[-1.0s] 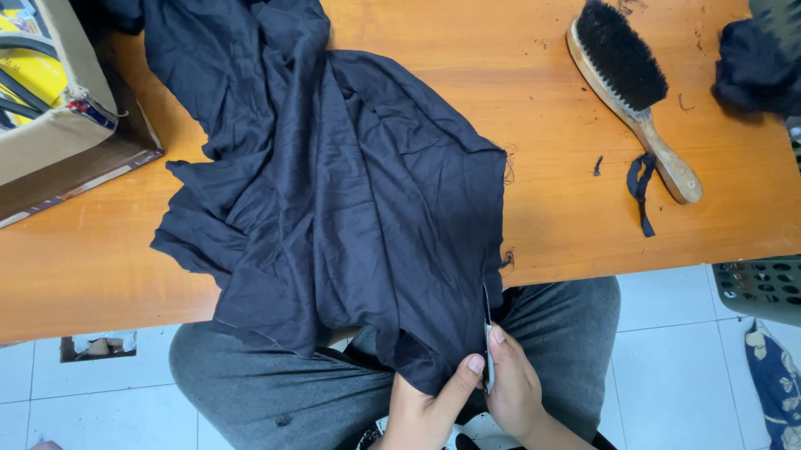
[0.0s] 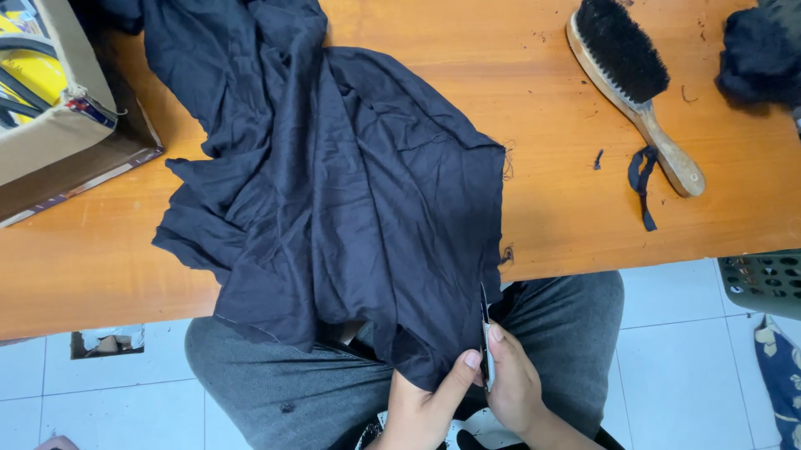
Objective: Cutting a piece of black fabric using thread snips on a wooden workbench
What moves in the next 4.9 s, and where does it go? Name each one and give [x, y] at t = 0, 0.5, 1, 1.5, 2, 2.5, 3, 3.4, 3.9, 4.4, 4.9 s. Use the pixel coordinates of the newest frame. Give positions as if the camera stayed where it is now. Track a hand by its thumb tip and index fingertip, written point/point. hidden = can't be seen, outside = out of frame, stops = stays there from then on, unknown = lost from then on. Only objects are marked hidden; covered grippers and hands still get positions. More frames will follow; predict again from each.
left hand: [472, 355]/[482, 357] [472, 357]/[481, 356] [474, 356]/[469, 317] [475, 357]/[471, 318] [475, 358]/[471, 320] [476, 358]/[470, 320] [475, 357]/[470, 327] [476, 358]/[472, 326] [477, 359]/[475, 330] [477, 359]/[473, 324] [478, 362]/[475, 323]
right hand: [494, 326]/[468, 356] [494, 328]/[464, 354] [494, 324]/[447, 313] [496, 326]/[460, 312] [502, 330]/[468, 319] [497, 328]/[453, 323] [497, 332]/[460, 347] [498, 330]/[454, 336] [497, 329]/[460, 335] [496, 329]/[453, 335] [500, 331]/[462, 320]

